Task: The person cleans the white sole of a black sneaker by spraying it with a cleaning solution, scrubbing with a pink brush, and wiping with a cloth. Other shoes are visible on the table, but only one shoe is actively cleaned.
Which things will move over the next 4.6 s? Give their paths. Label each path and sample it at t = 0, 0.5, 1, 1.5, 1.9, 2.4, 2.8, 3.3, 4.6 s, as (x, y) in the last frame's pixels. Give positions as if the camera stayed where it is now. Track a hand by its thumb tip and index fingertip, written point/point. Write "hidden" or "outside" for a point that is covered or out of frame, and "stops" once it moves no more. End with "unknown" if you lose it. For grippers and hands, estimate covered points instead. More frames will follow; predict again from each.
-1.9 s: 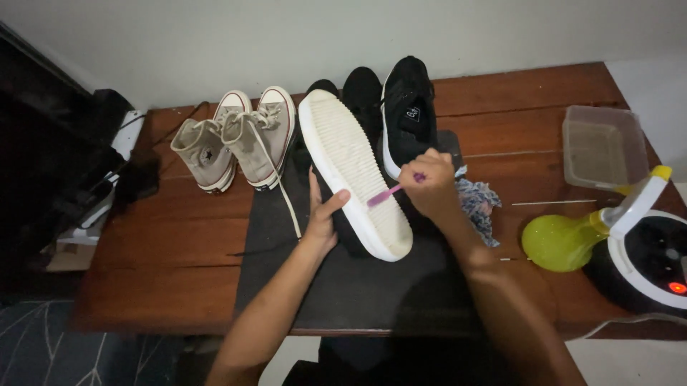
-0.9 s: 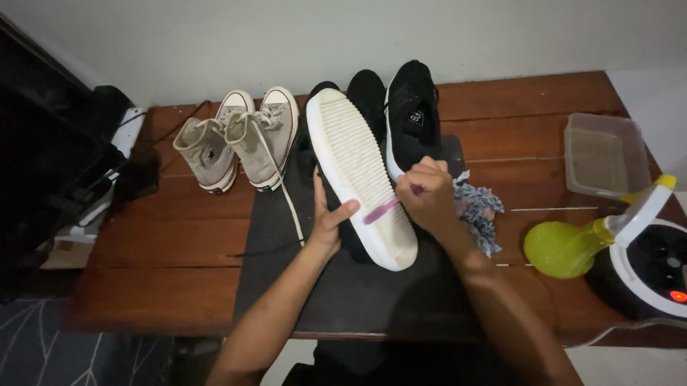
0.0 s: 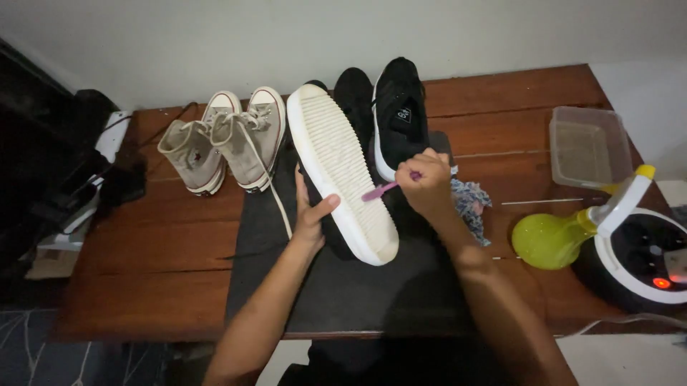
pink toothbrush: (389, 187) (377, 199) (383, 194) (389, 184) (385, 187) (372, 203) (378, 202) (389, 190) (374, 209)
right hand: (399, 170)/(405, 185) (386, 173)/(394, 191) (390, 173)/(395, 190) (397, 167)/(405, 184) (395, 170)/(402, 187) (383, 174)/(391, 193) (385, 173)/(396, 193) (393, 171)/(405, 189) (381, 179)/(393, 196)

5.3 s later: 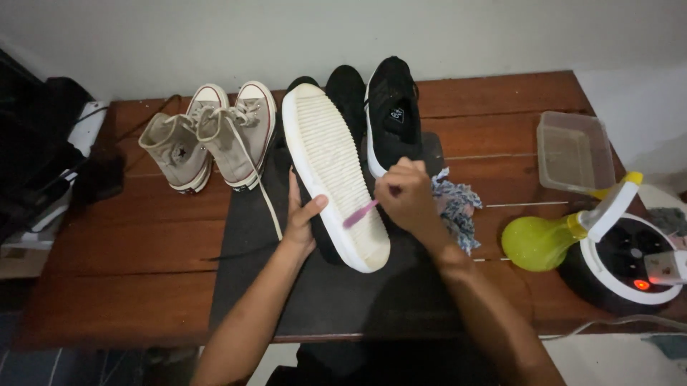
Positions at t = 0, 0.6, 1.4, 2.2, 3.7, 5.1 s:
pink toothbrush: (370, 206) (383, 191) (382, 199) (372, 215) (367, 223) (380, 211)
right hand: (377, 177)/(388, 196) (389, 168)/(396, 189) (384, 174)/(398, 193) (375, 183)/(390, 200) (369, 189)/(387, 204) (376, 184)/(394, 200)

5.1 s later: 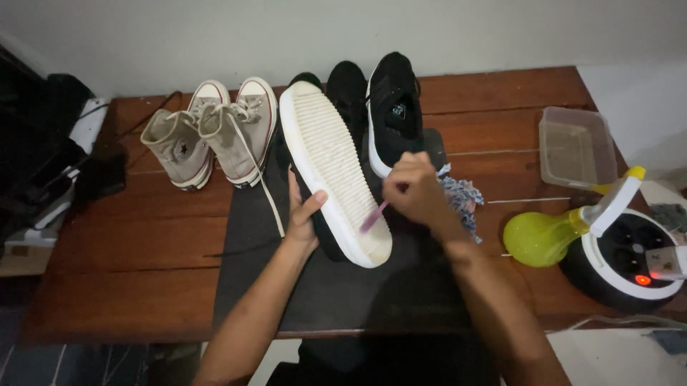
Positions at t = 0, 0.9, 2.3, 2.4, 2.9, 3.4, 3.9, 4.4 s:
black sneaker with white sole: (333, 176) (334, 178) (313, 175) stops
pink toothbrush: (382, 208) (373, 225) (384, 203) (375, 213) (389, 195) (386, 197) (372, 212) (385, 199)
left hand: (326, 193)/(301, 153) (325, 195)/(303, 155) (294, 187)/(286, 158) (286, 183)/(283, 158) (286, 182)/(283, 156) stops
right hand: (379, 182)/(396, 198) (370, 191)/(387, 203) (382, 175)/(399, 194) (376, 178)/(394, 198) (391, 171)/(401, 190) (389, 172)/(401, 189) (377, 178)/(391, 195) (386, 174)/(398, 192)

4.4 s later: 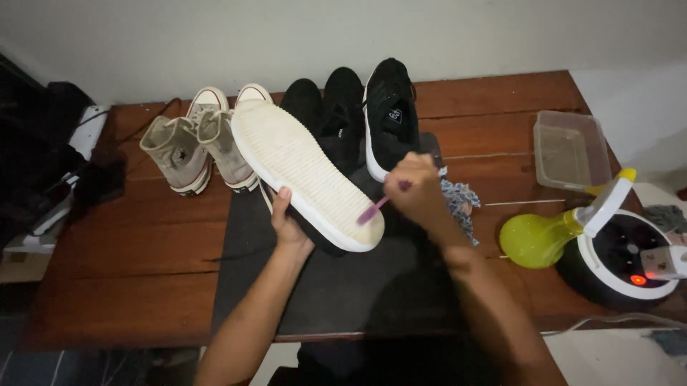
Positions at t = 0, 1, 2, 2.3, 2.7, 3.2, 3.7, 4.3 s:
black sneaker with white sole: (307, 178) (311, 181) (309, 175) (281, 172) (289, 176) (339, 185) (337, 182) (331, 190)
pink toothbrush: (382, 203) (374, 209) (384, 193) (380, 199) (390, 241) stops
blue and pink patterned cloth: (458, 205) (458, 205) (458, 205) (458, 205) (443, 215) (428, 196) (373, 222) (355, 241)
left hand: (287, 188)/(276, 161) (287, 188)/(279, 162) (293, 190)/(275, 155) (248, 179)/(259, 153) (245, 178)/(285, 150) (334, 206)/(310, 173) (342, 196)/(304, 167) (316, 154)/(290, 92)
right hand: (383, 178)/(396, 196) (381, 176)/(393, 195) (392, 175)/(403, 190) (385, 183)/(401, 210) (423, 216)/(436, 187) (421, 210)/(419, 170) (359, 228)/(358, 208) (362, 253)/(357, 237)

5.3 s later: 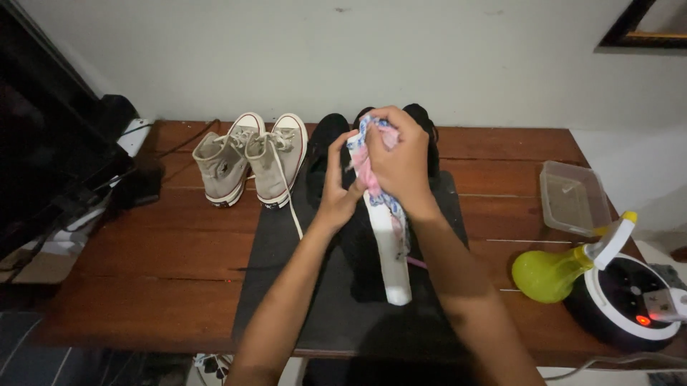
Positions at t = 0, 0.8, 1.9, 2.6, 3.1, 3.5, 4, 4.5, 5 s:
blue and pink patterned cloth: (375, 172) (402, 206) (409, 239) (418, 256) (414, 277) (419, 268) (411, 265) (415, 242) (410, 212)
left hand: (364, 183)/(351, 131) (361, 197)/(349, 132) (361, 200)/(348, 136) (369, 208)/(355, 134) (363, 197)/(348, 135) (373, 194)/(355, 134) (371, 193)/(354, 135) (370, 197)/(352, 134) (371, 205)/(355, 134)
right hand: (371, 128)/(365, 119) (385, 196)/(392, 180) (394, 220)/(400, 222) (408, 226)/(409, 229) (407, 262)/(410, 262) (394, 280)/(415, 260) (402, 246)/(405, 243) (411, 223)/(409, 228) (406, 203)/(405, 205)

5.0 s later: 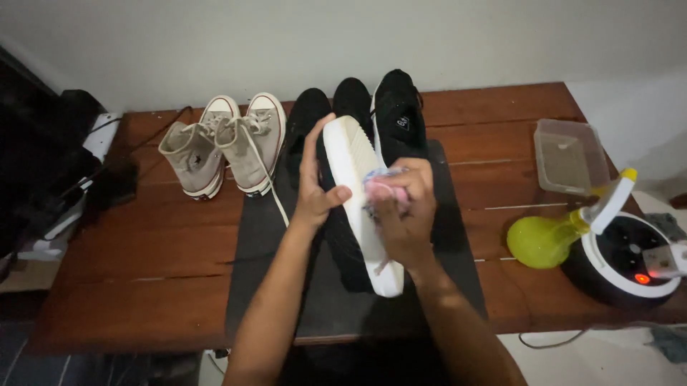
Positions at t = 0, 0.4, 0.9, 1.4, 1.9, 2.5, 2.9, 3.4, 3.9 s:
black sneaker with white sole: (356, 207) (358, 210) (361, 207) (353, 204) (351, 208) (344, 203) (342, 198) (351, 198) (363, 190)
blue and pink patterned cloth: (386, 193) (397, 164) (439, 193) (428, 201) (439, 186) (396, 229) (357, 236) (437, 235) (459, 232)
left hand: (345, 188)/(323, 110) (344, 203)/(330, 118) (345, 207)/(329, 115) (337, 193)/(310, 115) (343, 174)/(293, 124) (346, 162)/(293, 123) (347, 159)/(292, 122) (313, 144)/(296, 118) (322, 157)/(313, 132)
right hand: (383, 183)/(384, 183) (390, 152)/(397, 155) (440, 167)/(447, 168) (417, 193)/(433, 176) (444, 175)/(447, 163) (393, 224)/(386, 218) (356, 241)/(347, 229) (432, 221)/(440, 203) (403, 218)/(404, 185)

